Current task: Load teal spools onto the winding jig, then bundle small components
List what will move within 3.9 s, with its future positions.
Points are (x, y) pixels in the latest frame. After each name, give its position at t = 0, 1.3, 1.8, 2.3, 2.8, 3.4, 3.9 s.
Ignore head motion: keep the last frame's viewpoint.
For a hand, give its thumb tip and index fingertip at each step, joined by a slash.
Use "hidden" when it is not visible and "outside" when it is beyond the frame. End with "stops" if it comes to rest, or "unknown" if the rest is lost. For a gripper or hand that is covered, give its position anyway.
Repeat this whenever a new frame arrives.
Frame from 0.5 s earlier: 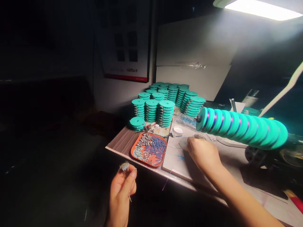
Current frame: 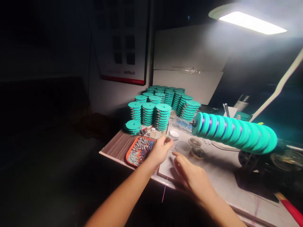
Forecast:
bundle of small grey components on thin wires: hidden (175, 142) (175, 145) (176, 137) (168, 137) (168, 141) (152, 155)
right hand: (180, 165)/(175, 163) (191, 162)/(189, 163) (190, 162)/(187, 163) (190, 158)/(187, 160) (186, 151)/(185, 154) (183, 152)/(184, 159) (182, 144)/(179, 147)

